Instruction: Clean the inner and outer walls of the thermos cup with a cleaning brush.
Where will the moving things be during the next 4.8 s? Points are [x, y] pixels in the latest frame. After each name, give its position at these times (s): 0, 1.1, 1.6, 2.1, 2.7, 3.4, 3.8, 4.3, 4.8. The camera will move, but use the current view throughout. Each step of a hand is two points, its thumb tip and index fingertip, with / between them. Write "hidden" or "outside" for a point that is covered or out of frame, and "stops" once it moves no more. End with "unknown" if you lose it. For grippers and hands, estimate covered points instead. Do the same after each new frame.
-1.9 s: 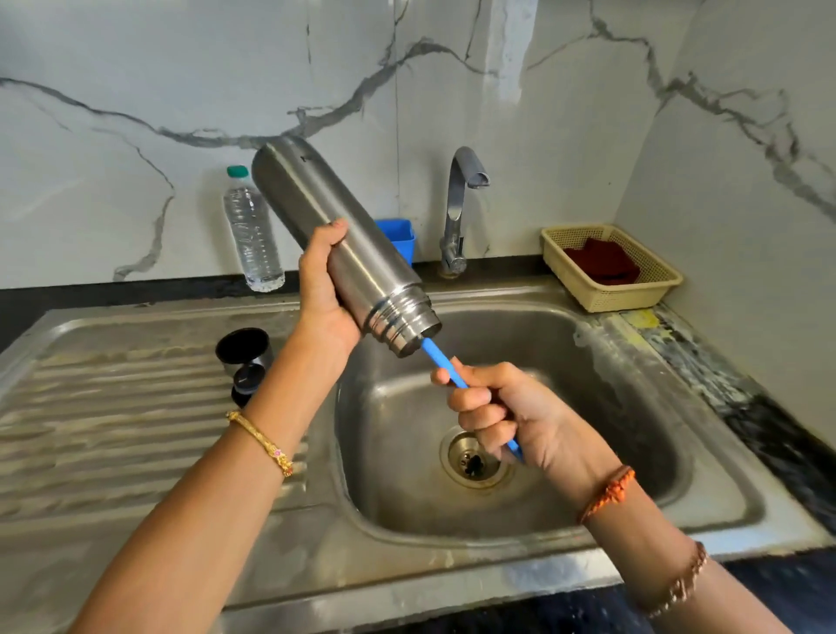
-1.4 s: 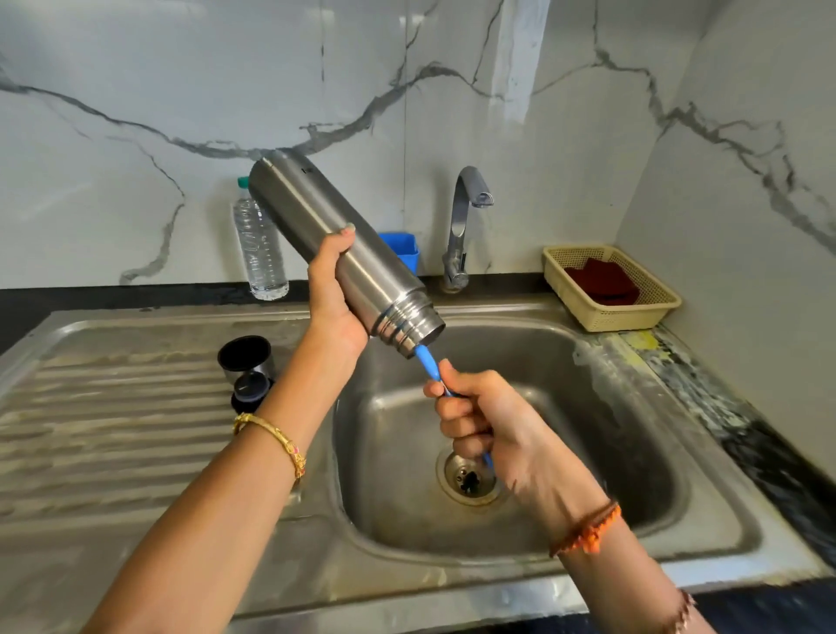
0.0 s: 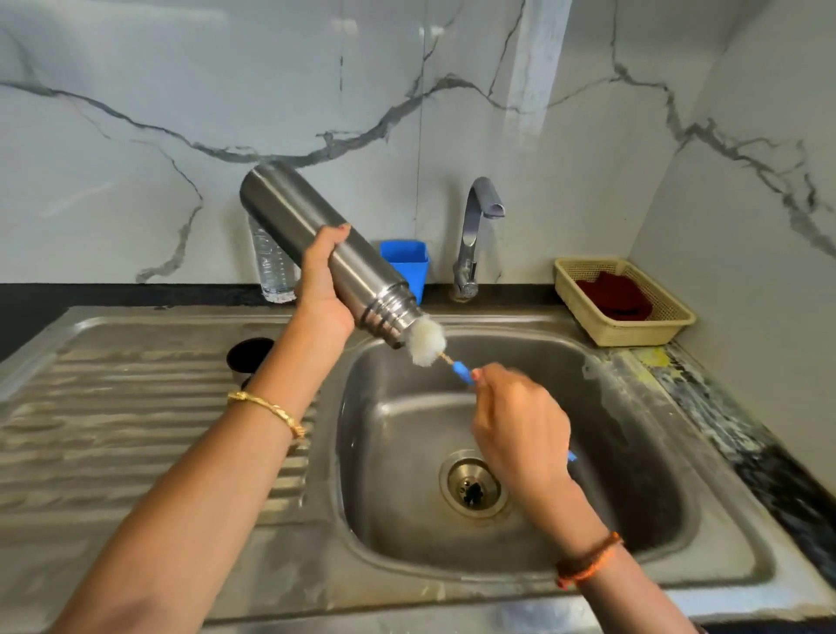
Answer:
stainless steel thermos: [332, 251] [310, 223] [310, 225] [301, 243] [304, 239] [286, 235] [271, 223] [278, 223] [266, 218]
blue and white bottle brush: [430, 345] [404, 339] [404, 333] [409, 329] [404, 354] [406, 354] [405, 367] [420, 386] [418, 385]
left hand: [358, 229]/[358, 248] [337, 203]/[336, 220] [337, 204]/[334, 224] [327, 218]/[329, 236] [336, 223]/[330, 239] [310, 216]/[311, 231] [289, 196]/[291, 218] [307, 204]/[306, 220] [284, 199]/[296, 208]
right hand: [475, 380]/[473, 411] [454, 366]/[455, 412] [439, 399]/[453, 430] [477, 374]/[487, 412] [453, 386]/[456, 426] [446, 385]/[455, 424] [460, 404]/[467, 452] [461, 409]/[463, 461] [459, 413]/[454, 449]

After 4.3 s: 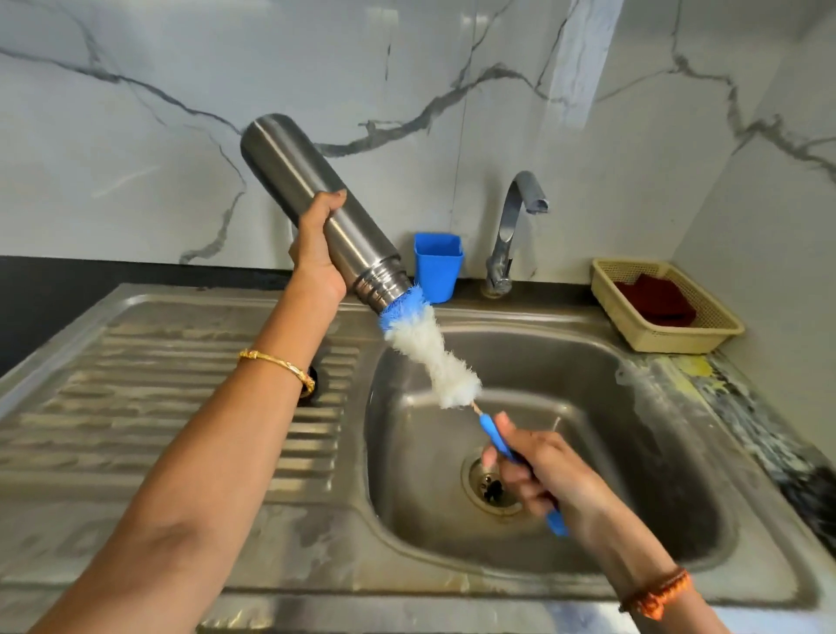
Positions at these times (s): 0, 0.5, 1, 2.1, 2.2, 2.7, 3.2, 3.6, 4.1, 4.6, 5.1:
stainless steel thermos: [324, 212] [314, 206] [324, 216] [316, 232] [316, 227] [339, 219] [319, 196] [309, 202] [307, 195] [314, 219] [306, 215]
blue and white bottle brush: [456, 382] [456, 381] [481, 385] [472, 371] [464, 380] [494, 393] [466, 382] [469, 372] [468, 374] [482, 394] [505, 373]
left hand: [355, 194]/[350, 210] [332, 189]/[342, 198] [342, 197]/[347, 207] [338, 213]/[342, 227] [341, 208]/[342, 224] [351, 195]/[359, 212] [347, 185]/[344, 198] [338, 187]/[336, 197] [336, 185]/[334, 199] [321, 196]/[339, 207] [321, 172]/[312, 205]
right hand: [497, 407]/[497, 460] [496, 411]/[489, 447] [517, 422]/[529, 467] [512, 411]/[520, 438] [501, 412]/[506, 456] [525, 426]/[547, 465] [509, 438]/[504, 456] [523, 425]/[527, 471] [513, 423]/[518, 460] [525, 450]/[552, 492] [526, 444]/[510, 450]

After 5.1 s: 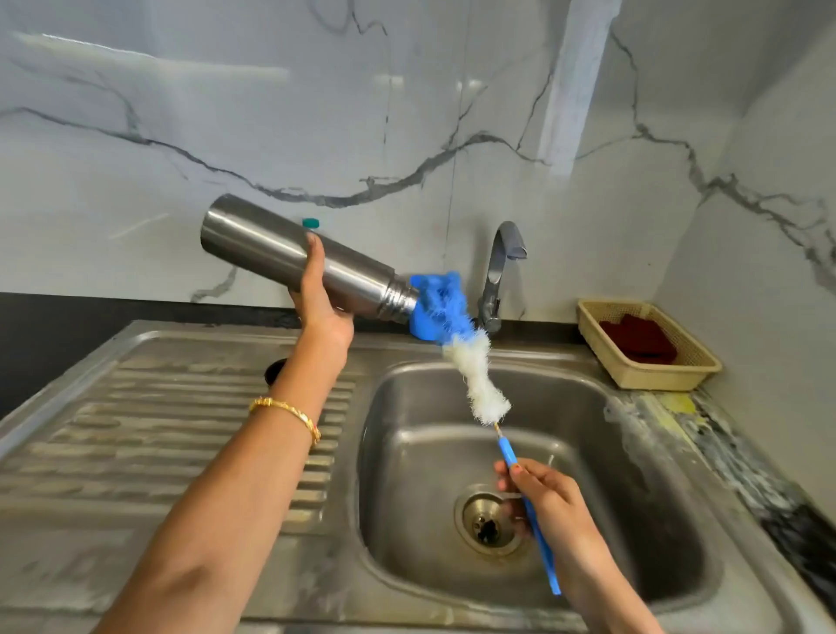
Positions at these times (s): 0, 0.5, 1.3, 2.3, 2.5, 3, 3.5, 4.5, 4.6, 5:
stainless steel thermos: [307, 259] [293, 308] [249, 324] [300, 302] [297, 292] [283, 282] [292, 291] [281, 289] stops
blue and white bottle brush: [487, 403] [470, 417] [345, 414] [396, 322] [380, 357] [379, 331] [405, 337] [378, 338] [398, 336] [369, 343]
left hand: [321, 224]/[313, 250] [305, 282]/[307, 297] [255, 299]/[269, 297] [303, 278]/[305, 283] [297, 267]/[290, 283] [272, 261]/[280, 263] [280, 266]/[286, 258] [270, 251]/[273, 270] [281, 258]/[275, 276] [283, 251]/[293, 269]
right hand: [508, 471]/[492, 476] [492, 497]/[477, 484] [325, 485]/[327, 480] [403, 387]/[380, 423] [390, 423]/[369, 454] [379, 398]/[369, 438] [406, 404]/[380, 433] [377, 392]/[371, 418] [395, 399]/[380, 428] [385, 399]/[359, 428]

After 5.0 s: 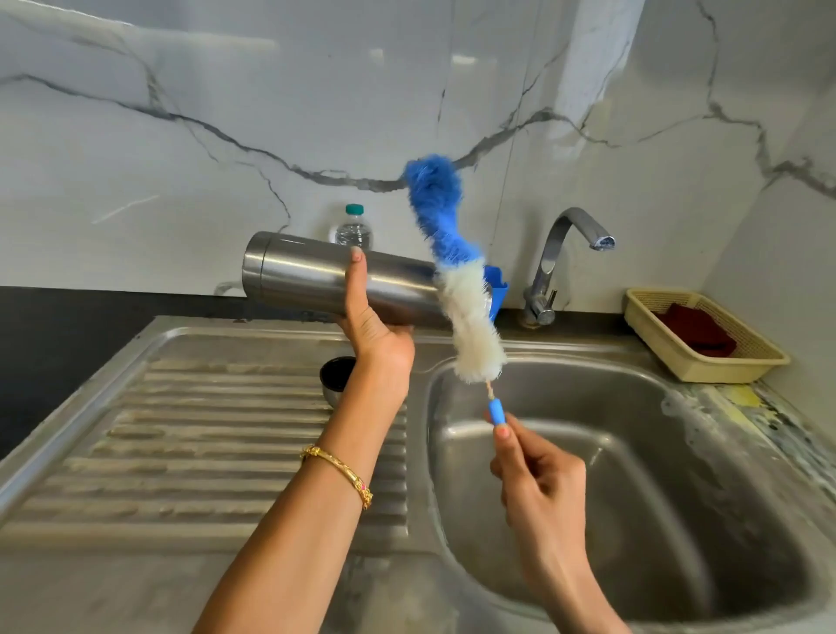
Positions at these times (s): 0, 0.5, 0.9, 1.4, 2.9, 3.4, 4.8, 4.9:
blue and white bottle brush: [478, 349] [462, 358] [508, 327] [513, 324] [504, 305] [475, 320] [495, 315] [503, 308]
left hand: [373, 245]/[361, 264] [367, 261]/[378, 262] [362, 255]/[362, 253] [372, 266]/[372, 256] [371, 258]/[367, 254] [379, 265]/[379, 259] [388, 254]/[364, 270] [384, 265]/[371, 280]
right hand: [502, 413]/[475, 445] [492, 423]/[462, 449] [510, 396]/[494, 422] [518, 393]/[496, 437] [513, 378]/[505, 414] [493, 384]/[479, 408] [508, 379]/[503, 419] [510, 374]/[503, 414]

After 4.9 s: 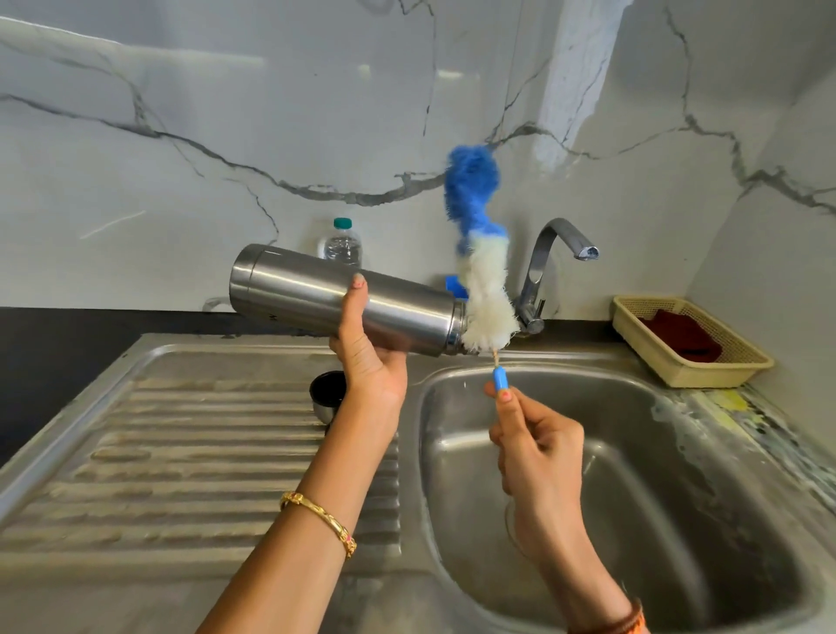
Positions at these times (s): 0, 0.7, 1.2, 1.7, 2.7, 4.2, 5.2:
stainless steel thermos: [357, 303] [402, 333] [410, 389] [348, 458] [335, 441] [242, 485] [204, 520]
blue and white bottle brush: [489, 319] [507, 350] [478, 375] [392, 386] [413, 423] [326, 588] [383, 616]
left hand: [370, 278]/[358, 293] [412, 283]/[423, 311] [420, 336]/[426, 360] [341, 420]/[374, 452] [381, 387]/[355, 339] [244, 409]/[205, 393] [184, 468]/[163, 432]
right hand: [497, 384]/[492, 424] [516, 434]/[491, 431] [499, 449]/[475, 454] [422, 440]/[407, 458] [430, 513]/[395, 538] outside outside

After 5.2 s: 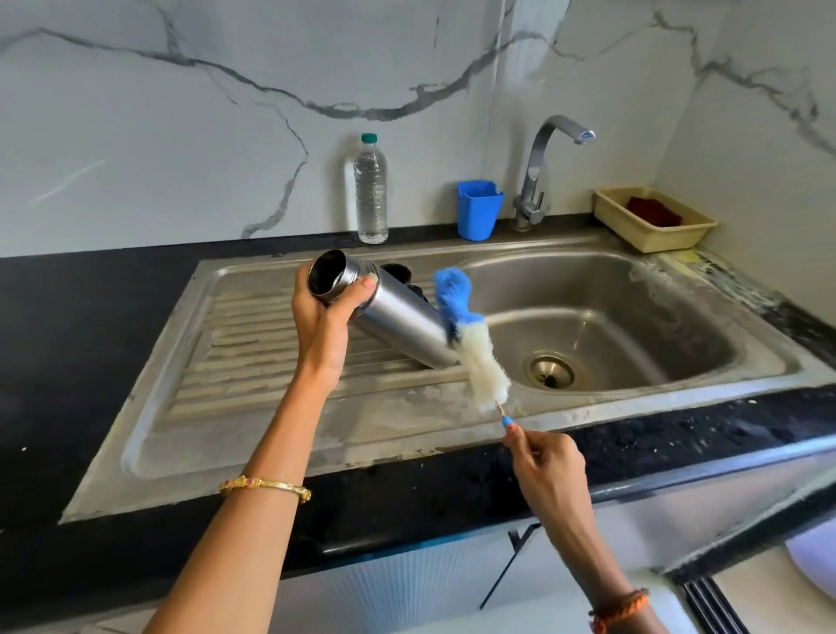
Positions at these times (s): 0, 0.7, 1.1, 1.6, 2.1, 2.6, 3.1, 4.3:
stainless steel thermos: [387, 311] [395, 304] [395, 299] [398, 306] [370, 319] [373, 332] [381, 337] [396, 333]
blue and white bottle brush: [487, 378] [449, 347] [441, 328] [456, 324] [448, 358] [466, 365] [473, 366] [437, 333]
left hand: [372, 278]/[348, 261] [379, 250]/[358, 242] [370, 251]/[344, 242] [399, 260]/[368, 233] [365, 265]/[327, 258] [354, 295]/[318, 274] [357, 298]/[316, 276] [392, 295]/[339, 275]
right hand: [508, 418]/[510, 454] [478, 408]/[481, 439] [472, 386]/[468, 419] [484, 386]/[470, 410] [470, 413]/[461, 441] [482, 408]/[482, 449] [485, 407]/[492, 454] [457, 393]/[452, 414]

